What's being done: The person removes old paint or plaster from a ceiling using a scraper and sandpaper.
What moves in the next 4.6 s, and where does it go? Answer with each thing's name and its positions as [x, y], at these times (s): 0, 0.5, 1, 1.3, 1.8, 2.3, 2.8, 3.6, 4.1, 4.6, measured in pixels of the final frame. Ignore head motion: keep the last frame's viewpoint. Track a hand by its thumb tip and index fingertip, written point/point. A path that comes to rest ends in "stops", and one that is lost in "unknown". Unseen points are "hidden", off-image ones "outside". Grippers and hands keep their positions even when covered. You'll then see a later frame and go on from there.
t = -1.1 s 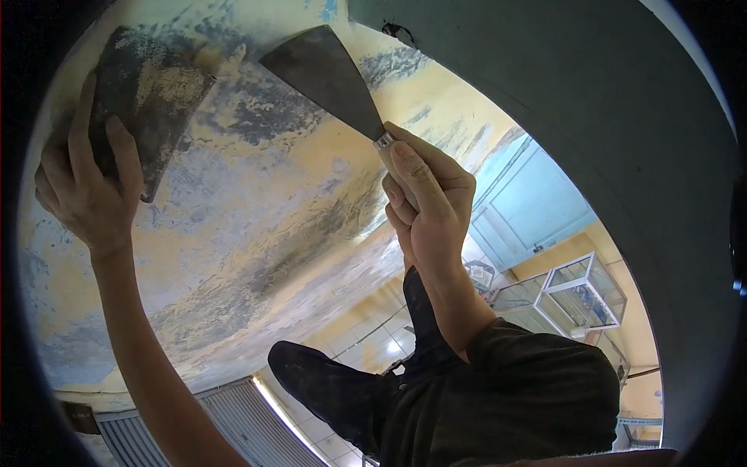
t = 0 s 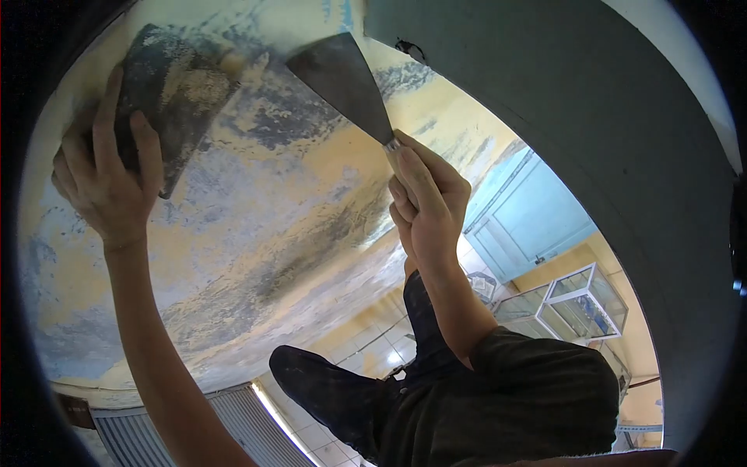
metal scraper with wooden handle: [357, 104] [353, 229] [409, 280] [414, 285] [418, 289] [406, 289] [401, 293] [403, 289] [400, 292] [400, 294]
dark worn sandpaper sheet: [173, 100] [167, 100] [152, 131] [265, 105] [263, 117] [255, 65] [277, 40] [269, 44] stops
left hand: [132, 112]/[124, 77] [156, 104]/[120, 72] [151, 172]/[114, 183] [286, 123]/[290, 97] [295, 120]/[288, 74] [307, 58]/[311, 13] [337, 55]/[371, 13] [338, 47]/[366, 7] [329, 30]/outside [339, 35]/outside
right hand: [408, 155]/[393, 133] [384, 259]/[377, 246] [422, 293]/[418, 287] [426, 299]/[424, 293] [432, 301]/[428, 297] [417, 302]/[415, 296] [415, 305]/[411, 300] stops

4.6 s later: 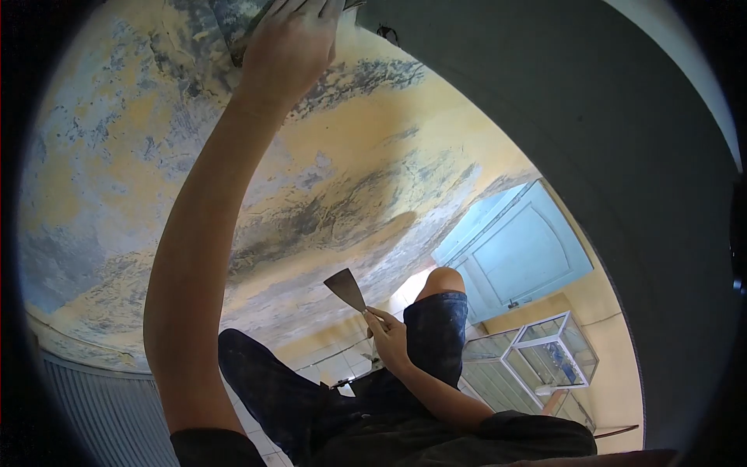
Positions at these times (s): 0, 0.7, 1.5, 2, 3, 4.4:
dark worn sandpaper sheet: [268, 9] [280, 43] [285, 36] [279, 47] [284, 40] [255, 13]
left hand: [332, 16]/outside [332, 48]/[356, 11] [328, 50]/[356, 12] [317, 58]/[352, 25] [315, 57]/[349, 15] [301, 18]/outside

